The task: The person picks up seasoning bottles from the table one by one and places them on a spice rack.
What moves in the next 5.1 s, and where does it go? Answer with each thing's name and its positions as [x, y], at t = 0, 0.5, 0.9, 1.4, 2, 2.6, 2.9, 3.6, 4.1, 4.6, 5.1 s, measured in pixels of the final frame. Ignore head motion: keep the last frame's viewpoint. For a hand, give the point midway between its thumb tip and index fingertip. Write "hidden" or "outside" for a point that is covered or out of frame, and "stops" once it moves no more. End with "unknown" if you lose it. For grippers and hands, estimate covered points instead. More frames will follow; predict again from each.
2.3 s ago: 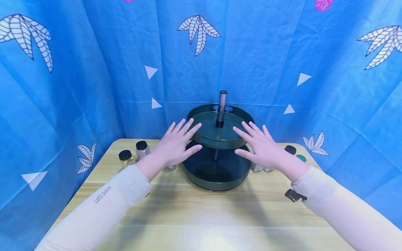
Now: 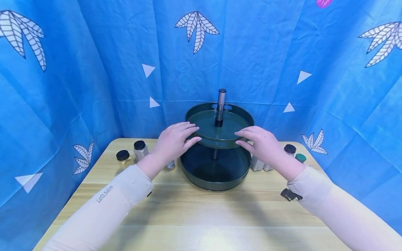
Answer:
left hand: [197, 134] [196, 134] [195, 135] [193, 135] [188, 135] [181, 139] [178, 141] [175, 146] [173, 149] [172, 151] [173, 152]

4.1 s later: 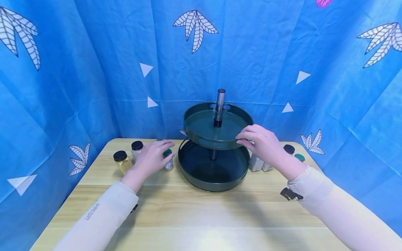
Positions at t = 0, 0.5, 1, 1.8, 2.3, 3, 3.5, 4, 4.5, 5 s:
green-capped spice bottle with white label: [168, 160] [168, 160] [169, 160] [168, 160] [168, 160] [167, 162] [166, 160] [167, 154] [170, 147] [169, 138]
left hand: [172, 149] [171, 151] [171, 153] [170, 153] [170, 153] [168, 154] [167, 152] [168, 147] [170, 139] [170, 131]

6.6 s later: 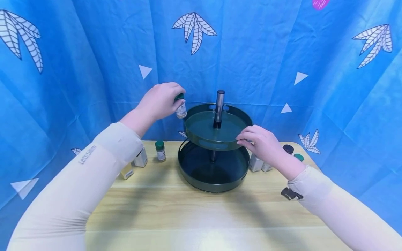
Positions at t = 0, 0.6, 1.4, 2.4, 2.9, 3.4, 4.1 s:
green-capped spice bottle with white label: [180, 107] [187, 104] [189, 110] stops
left hand: [182, 97] [188, 96] [192, 101] [194, 103] [194, 102] [191, 103] [190, 104]

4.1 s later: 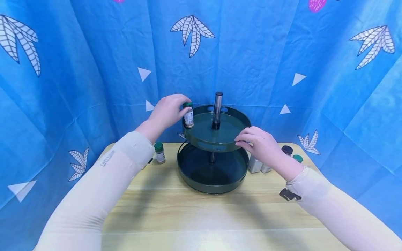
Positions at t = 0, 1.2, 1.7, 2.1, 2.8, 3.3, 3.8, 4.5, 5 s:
left hand: [188, 106] [179, 117] [175, 126] [172, 132] [167, 139] [164, 143] [163, 145] stops

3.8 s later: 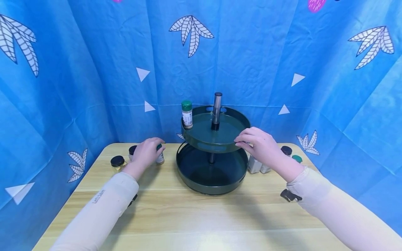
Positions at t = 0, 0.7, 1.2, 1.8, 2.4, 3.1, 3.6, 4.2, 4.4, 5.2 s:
green-capped spice bottle with white label: [160, 154] [159, 154] [159, 154] [159, 154] [159, 156] [159, 158] [160, 158] [164, 155] [164, 153] [164, 143]
left hand: [162, 145] [158, 146] [159, 146] [159, 147] [158, 148] [158, 149] [160, 149] [164, 147] [164, 145] [164, 136]

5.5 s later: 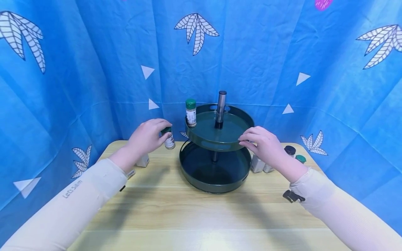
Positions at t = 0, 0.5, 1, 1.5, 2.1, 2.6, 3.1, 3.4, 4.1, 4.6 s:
green-capped spice bottle with white label: [168, 138] [169, 130] [172, 124] [175, 117] [179, 113] [185, 111] [189, 115] [190, 117] [192, 121] [191, 121]
left hand: [169, 131] [169, 123] [171, 116] [173, 109] [177, 104] [183, 103] [188, 105] [189, 109] [191, 110] [192, 110]

